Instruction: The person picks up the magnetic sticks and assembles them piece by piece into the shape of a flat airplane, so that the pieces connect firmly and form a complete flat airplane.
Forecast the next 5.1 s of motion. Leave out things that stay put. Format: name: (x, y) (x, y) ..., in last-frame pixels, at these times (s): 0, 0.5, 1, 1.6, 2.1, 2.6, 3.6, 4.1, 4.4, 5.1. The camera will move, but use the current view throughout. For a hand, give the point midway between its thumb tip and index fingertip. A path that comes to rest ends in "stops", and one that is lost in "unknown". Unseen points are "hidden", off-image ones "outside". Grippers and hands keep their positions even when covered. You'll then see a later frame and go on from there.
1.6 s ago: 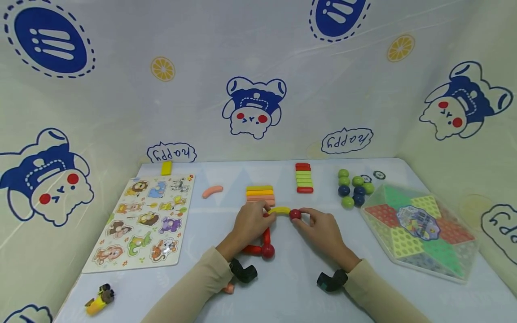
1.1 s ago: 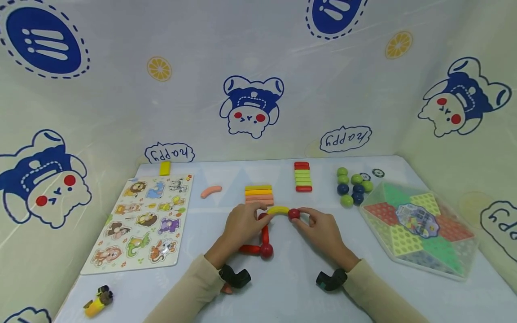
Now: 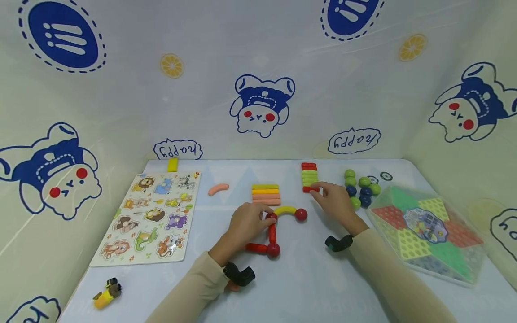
long pink magnetic stick: (267, 201) (267, 201) (269, 203) (323, 230) (317, 235) (314, 233) (305, 237) stops
green magnetic ball: (355, 203) (355, 203) (355, 203) (355, 203) (355, 203) (355, 203) (355, 203) (354, 201) (354, 202) (329, 227)
left hand: (273, 219) (273, 219) (273, 219) (273, 219) (274, 219) (275, 220) (284, 218) (307, 217) stops
right hand: (308, 191) (273, 202) (276, 205) (330, 239) (324, 249) (320, 247) (326, 232) (354, 203) (353, 203) (330, 228)

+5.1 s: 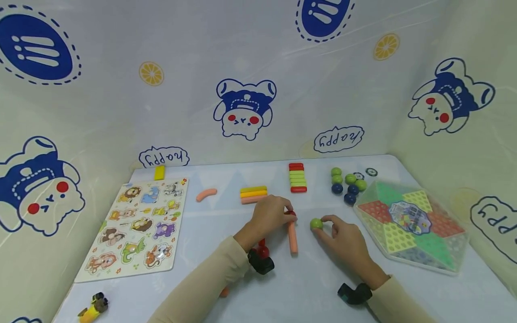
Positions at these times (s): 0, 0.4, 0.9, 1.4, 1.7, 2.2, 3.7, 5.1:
green magnetic ball: (316, 225) (301, 249) (294, 261) (294, 259) (294, 258) stops
short red magnetic stick: (298, 189) (298, 189) (298, 189) (298, 189) (298, 189) (298, 189) (299, 192) (279, 256)
left hand: (293, 218) (293, 217) (293, 217) (269, 230) (262, 255) stops
right hand: (318, 226) (304, 252) (295, 265) (293, 262) (293, 261) (295, 257) (302, 196) (283, 258)

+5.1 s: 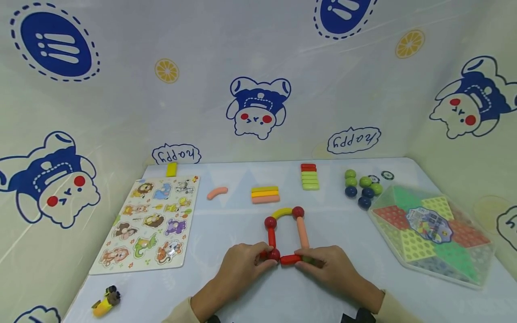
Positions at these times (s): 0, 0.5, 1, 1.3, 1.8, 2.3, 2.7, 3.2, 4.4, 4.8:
short light green magnetic stick: (310, 187) (310, 187) (310, 187) (310, 187) (310, 187) (310, 186) (309, 186) (310, 189) (254, 302) (252, 297)
left hand: (273, 261) (274, 260) (243, 266) (239, 297) (238, 298) (239, 300) (238, 300) (238, 301) (241, 303) (241, 304)
right hand: (294, 261) (294, 259) (294, 257) (294, 258) (292, 244) (280, 196) (310, 188) (313, 192) (255, 308) (252, 296)

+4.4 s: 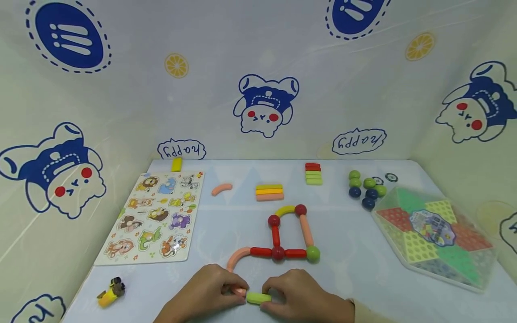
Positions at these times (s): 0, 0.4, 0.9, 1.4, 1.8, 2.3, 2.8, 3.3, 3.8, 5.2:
short light green magnetic stick: (258, 298) (257, 292) (254, 299) (255, 302) (254, 305) (254, 296) (259, 293) (261, 293) (261, 289) (259, 287)
right hand: (259, 304) (256, 293) (249, 294) (255, 301) (250, 305) (251, 299) (273, 257) (273, 249) (263, 296) (343, 203)

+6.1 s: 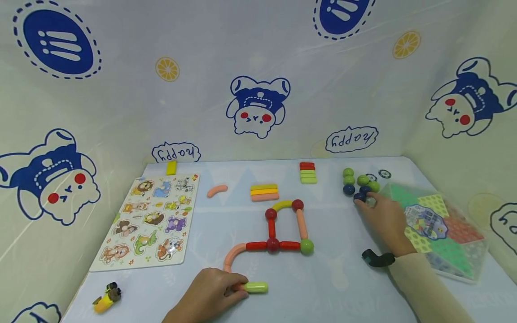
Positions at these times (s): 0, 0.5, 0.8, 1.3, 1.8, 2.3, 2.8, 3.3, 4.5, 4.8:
dark blue magnetic ball: (359, 198) (356, 197) (333, 200) (278, 272) (276, 287) stops
left hand: (248, 293) (249, 291) (249, 291) (249, 291) (250, 293) (266, 294) (276, 291) stops
right hand: (362, 199) (357, 198) (333, 203) (278, 273) (275, 290) (273, 292) (275, 292) (284, 248) (312, 183) (315, 189)

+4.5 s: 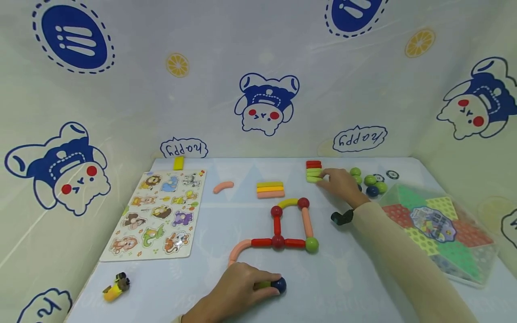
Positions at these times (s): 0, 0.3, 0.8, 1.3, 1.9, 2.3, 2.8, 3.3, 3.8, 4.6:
magnetic stick and ball airplane assembly: (277, 226) (277, 226) (277, 226) (277, 226) (277, 226) (277, 226) (276, 224) (277, 218) stops
long pink magnetic stick: (307, 223) (307, 223) (307, 223) (307, 223) (307, 223) (307, 223) (307, 221) (308, 214) (306, 211) (304, 209)
green magnetic ball: (312, 244) (312, 244) (312, 244) (312, 244) (312, 244) (312, 244) (311, 242) (312, 234) (308, 231) (308, 231)
short red magnetic stick: (295, 243) (295, 243) (295, 243) (295, 243) (295, 243) (295, 243) (295, 242) (296, 234) (293, 229) (292, 229)
short light green magnetic stick: (315, 179) (317, 182) (315, 249) (298, 287) (290, 306) (281, 309) (280, 309) (278, 308) (277, 308) (278, 301)
left hand: (279, 287) (279, 287) (280, 287) (280, 286) (280, 285) (280, 286) (274, 246) (280, 236) (275, 232) (280, 278)
right hand: (318, 182) (321, 188) (320, 256) (304, 294) (295, 318) (289, 305) (315, 245) (313, 239) (310, 227) (274, 192)

